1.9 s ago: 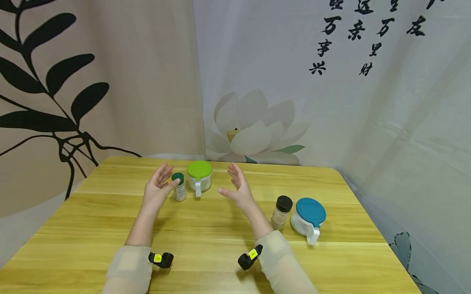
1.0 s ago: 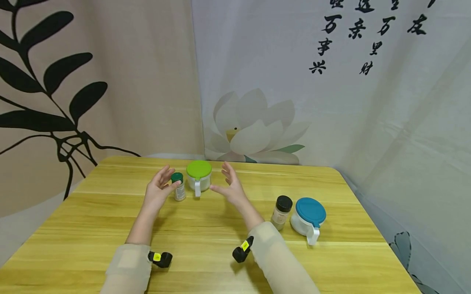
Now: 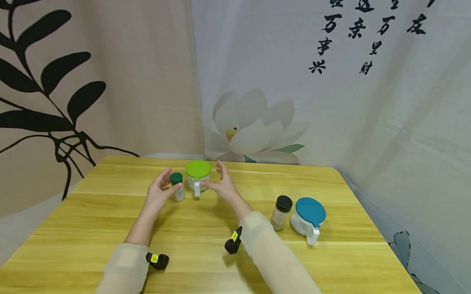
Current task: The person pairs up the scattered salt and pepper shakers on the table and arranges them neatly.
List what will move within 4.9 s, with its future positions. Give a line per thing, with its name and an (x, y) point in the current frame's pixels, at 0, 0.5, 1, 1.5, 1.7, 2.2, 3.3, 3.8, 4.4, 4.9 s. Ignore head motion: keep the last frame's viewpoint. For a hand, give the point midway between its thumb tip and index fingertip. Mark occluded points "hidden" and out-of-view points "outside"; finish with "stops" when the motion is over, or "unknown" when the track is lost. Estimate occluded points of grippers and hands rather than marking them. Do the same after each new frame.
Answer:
right hand: (206, 170) (203, 170) (201, 170) (199, 170) (199, 170) (198, 171) (198, 172) stops

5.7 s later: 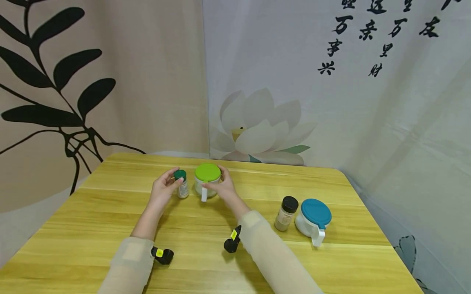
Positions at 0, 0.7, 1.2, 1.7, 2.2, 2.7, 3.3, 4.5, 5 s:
small shaker with dark green cap: (182, 184) (180, 183) (181, 183) (183, 183) (187, 183) (191, 185) (193, 188) (197, 196) (198, 198)
seasoning jar with lime green lid: (208, 180) (208, 181) (212, 181) (213, 181) (216, 183) (219, 186) (222, 190) (228, 199) (229, 202)
left hand: (177, 172) (176, 172) (176, 171) (179, 171) (183, 172) (187, 174) (190, 177) (193, 185) (195, 187)
right hand: (206, 174) (208, 174) (211, 174) (213, 176) (216, 177) (218, 180) (222, 185) (228, 193) (230, 197)

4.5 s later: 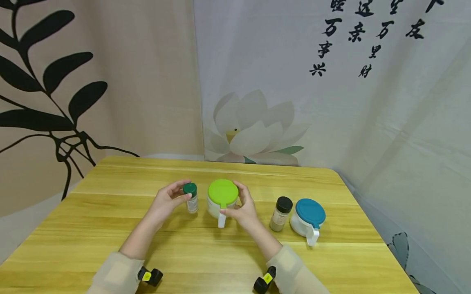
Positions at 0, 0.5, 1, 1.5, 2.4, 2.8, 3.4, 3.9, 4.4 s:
small shaker with dark green cap: (191, 198) (192, 200) (193, 203) (194, 206) (195, 209) stops
seasoning jar with lime green lid: (223, 200) (224, 204) (225, 206) (225, 208) (224, 211) (224, 212) stops
left hand: (188, 187) (189, 189) (190, 193) (191, 196) (192, 199) (193, 201) unknown
right hand: (223, 195) (225, 199) (226, 201) (225, 203) (225, 206) (224, 207) stops

